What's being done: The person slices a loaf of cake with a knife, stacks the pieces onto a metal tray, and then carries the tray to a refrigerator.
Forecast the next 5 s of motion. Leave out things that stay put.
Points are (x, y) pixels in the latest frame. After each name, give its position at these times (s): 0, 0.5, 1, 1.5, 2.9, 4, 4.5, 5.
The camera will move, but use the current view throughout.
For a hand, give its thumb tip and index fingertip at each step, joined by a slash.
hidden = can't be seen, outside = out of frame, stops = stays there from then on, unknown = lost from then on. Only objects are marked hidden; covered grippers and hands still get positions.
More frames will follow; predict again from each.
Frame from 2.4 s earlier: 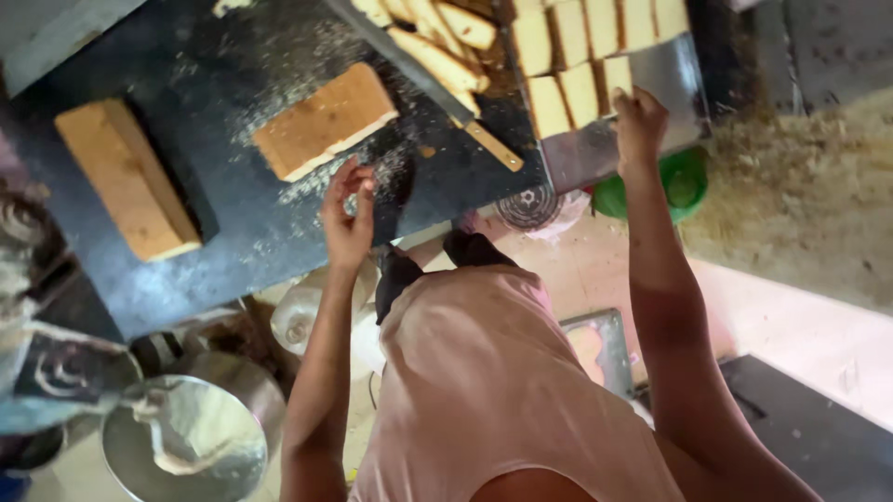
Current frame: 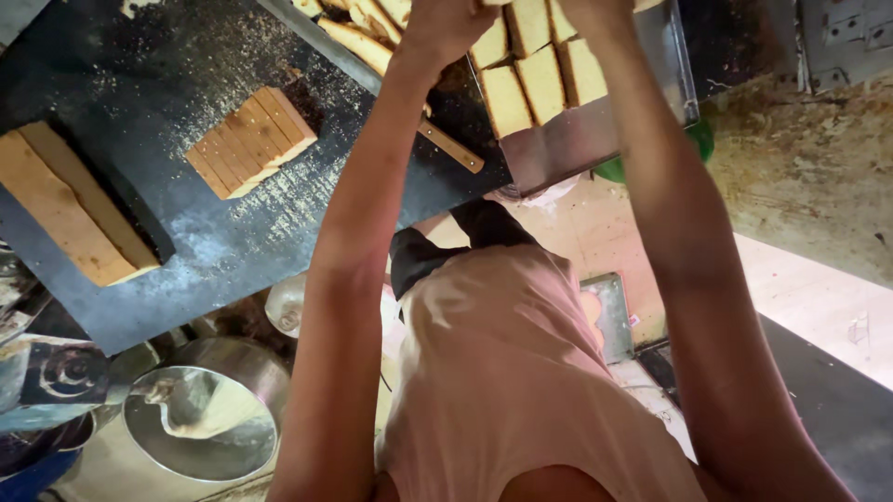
bunch of yellow cake slices: (268, 131) (268, 131) (268, 131) (268, 131) (268, 131) (335, 118) (526, 82) (623, 78)

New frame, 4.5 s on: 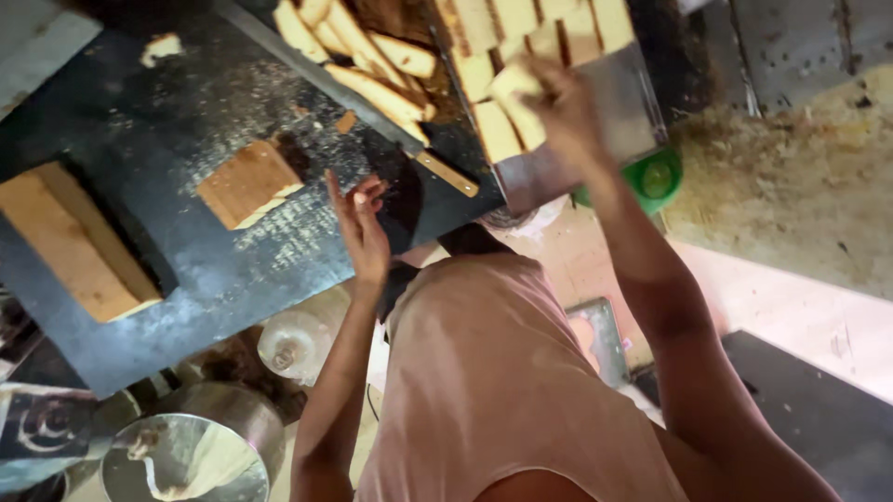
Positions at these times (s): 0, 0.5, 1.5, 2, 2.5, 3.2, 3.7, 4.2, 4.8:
bunch of yellow cake slices: (518, 95) (601, 94) (612, 83) stops
bunch of yellow cake slices: (275, 169) (275, 169) (540, 44) hidden hidden hidden hidden hidden hidden
bunch of yellow cake slices: (247, 185) (247, 185) (247, 185) (247, 185) (247, 185) (247, 185) (303, 154) (504, 94) (552, 48)
left hand: (360, 196)/(327, 172) (368, 208)/(322, 179) (292, 226)/(251, 208) (390, 198)/(361, 166) (398, 198)/(364, 167) (344, 231)/(302, 208) (268, 204)/(212, 198) (296, 218)/(247, 199) (444, 178)/(413, 138)
right hand: (518, 96)/(526, 55) (602, 90)/(613, 69) (547, 55)/(549, 26) unknown

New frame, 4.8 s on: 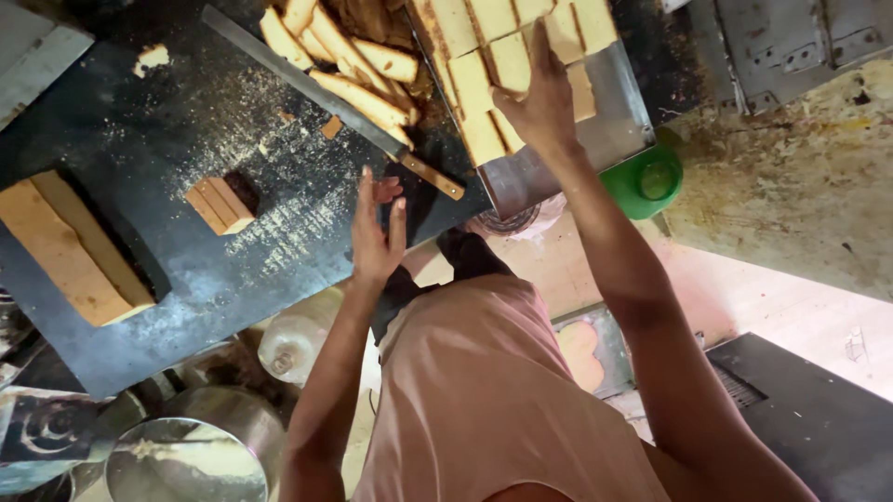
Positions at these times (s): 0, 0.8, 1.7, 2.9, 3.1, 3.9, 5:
long knife with wooden handle: (335, 105) (335, 105) (335, 105) (335, 105) (335, 105) (297, 215) (227, 219)
long golden cake loaf: (74, 248) (74, 248) (74, 248) (74, 248) (63, 290) (162, 217) (196, 223)
bunch of yellow cake slices: (219, 205) (219, 205) (625, 28) hidden hidden hidden hidden
left hand: (399, 203)/(364, 166) (258, 212)/(165, 242) (440, 187)/(387, 137) (234, 287)/(174, 288) (137, 303)/(45, 332) (177, 245)/(97, 199) (192, 195)/(168, 180)
right hand: (501, 84)/(552, 15) (429, 122)/(430, 89) (597, 45)/outside (376, 178)/(374, 131) (371, 189)/(356, 153) (325, 256)/(329, 232) (296, 265)/(262, 235)

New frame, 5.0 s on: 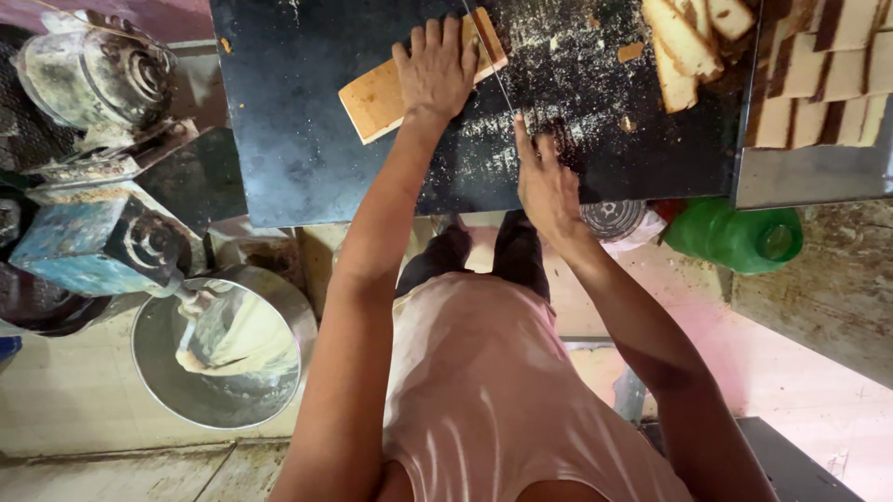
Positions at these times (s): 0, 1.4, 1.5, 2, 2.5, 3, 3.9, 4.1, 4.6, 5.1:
long knife with wooden handle: (501, 84) (493, 68) (492, 68) (483, 62) (488, 55) (476, 62) (475, 57) (469, 58) (462, 60) (473, 55)
long golden cake loaf: (423, 77) (436, 75) (436, 76) (434, 77) (438, 77) (438, 75) (448, 70) (446, 68) (444, 71) (450, 64)
left hand: (470, 43)/(451, 16) (463, 38)/(445, 29) (462, 39)/(445, 29) (459, 40)/(444, 26) (457, 40)/(441, 28) (451, 43)/(439, 34) (446, 46)/(433, 38) (444, 46)/(430, 37) (442, 46)/(428, 40) (437, 48)/(421, 41)
right hand: (529, 163)/(524, 117) (512, 149)/(509, 103) (513, 147)/(509, 102) (516, 148)/(505, 105) (520, 146)/(511, 102) (510, 155)/(500, 107) (504, 148)/(498, 102) (493, 142)/(485, 96) (498, 155)/(486, 110) (502, 156)/(493, 112)

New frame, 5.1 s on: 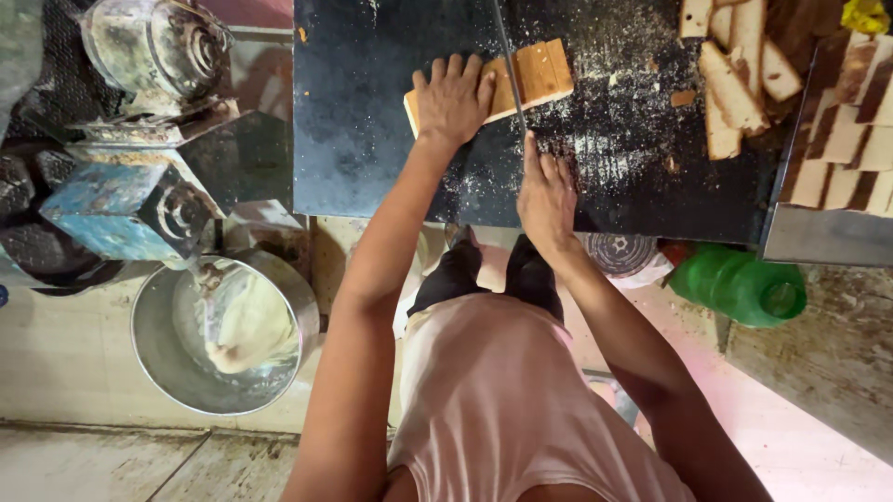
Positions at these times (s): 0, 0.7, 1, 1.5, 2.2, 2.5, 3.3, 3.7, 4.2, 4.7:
long knife with wooden handle: (515, 86) (502, 108) (504, 126) (496, 92) (490, 88) (499, 109) (501, 146) (496, 118) (482, 97) (479, 106)
long golden cake loaf: (488, 91) (485, 91) (486, 95) (493, 86) (494, 88) (497, 86) (500, 88) (506, 87) stops
left hand: (489, 76)/(474, 66) (484, 78)/(470, 70) (486, 77)/(472, 71) (479, 80)/(468, 65) (480, 78)/(470, 62) (480, 79)/(468, 64) (473, 81)/(462, 69) (477, 83)/(464, 73) (468, 87)/(455, 74) (468, 86)/(454, 76)
right hand: (533, 185)/(533, 143) (524, 193)/(520, 150) (524, 193)/(521, 154) (515, 182)/(515, 137) (515, 182)/(510, 141) (521, 200)/(519, 157) (518, 211)/(516, 167) (517, 200)/(515, 158) (505, 189)/(503, 145) (497, 187)/(495, 145)

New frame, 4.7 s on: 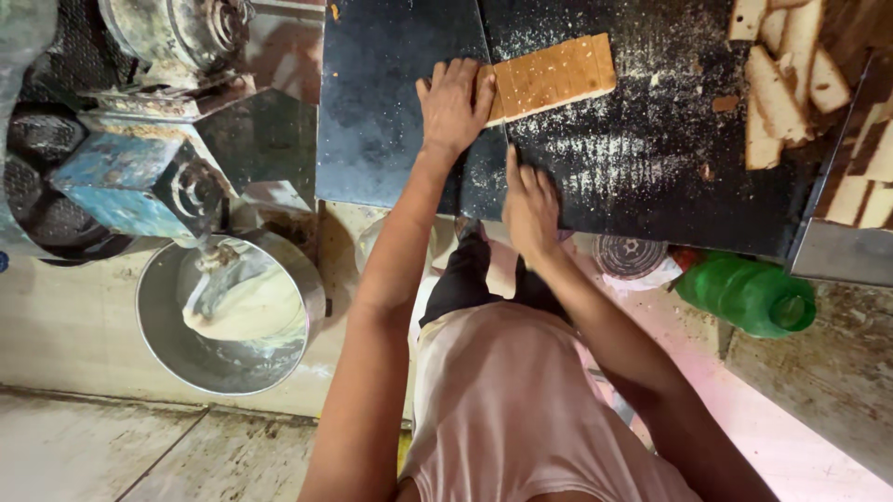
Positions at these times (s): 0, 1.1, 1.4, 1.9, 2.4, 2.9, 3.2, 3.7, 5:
long knife with wooden handle: (500, 100) (504, 88) (498, 83) (498, 86) (485, 80) (474, 69) (485, 96) (472, 81) (661, 85)
long golden cake loaf: (530, 85) (540, 69) (540, 70) (533, 66) stops
left hand: (489, 79)/(475, 68) (490, 69)/(485, 60) (490, 67)/(482, 63) (474, 67)/(463, 49) (476, 75)/(461, 57) (475, 79)/(465, 61) (472, 78)/(457, 56) (466, 77)/(456, 60) (462, 112)/(454, 81)
right hand: (513, 184)/(513, 142) (528, 191)/(529, 149) (521, 182)/(521, 138) (517, 181)/(518, 140) (505, 166)/(505, 122) (504, 175)/(501, 131) (510, 190)/(509, 149) (495, 170)/(493, 124) (649, 152)/(660, 115)

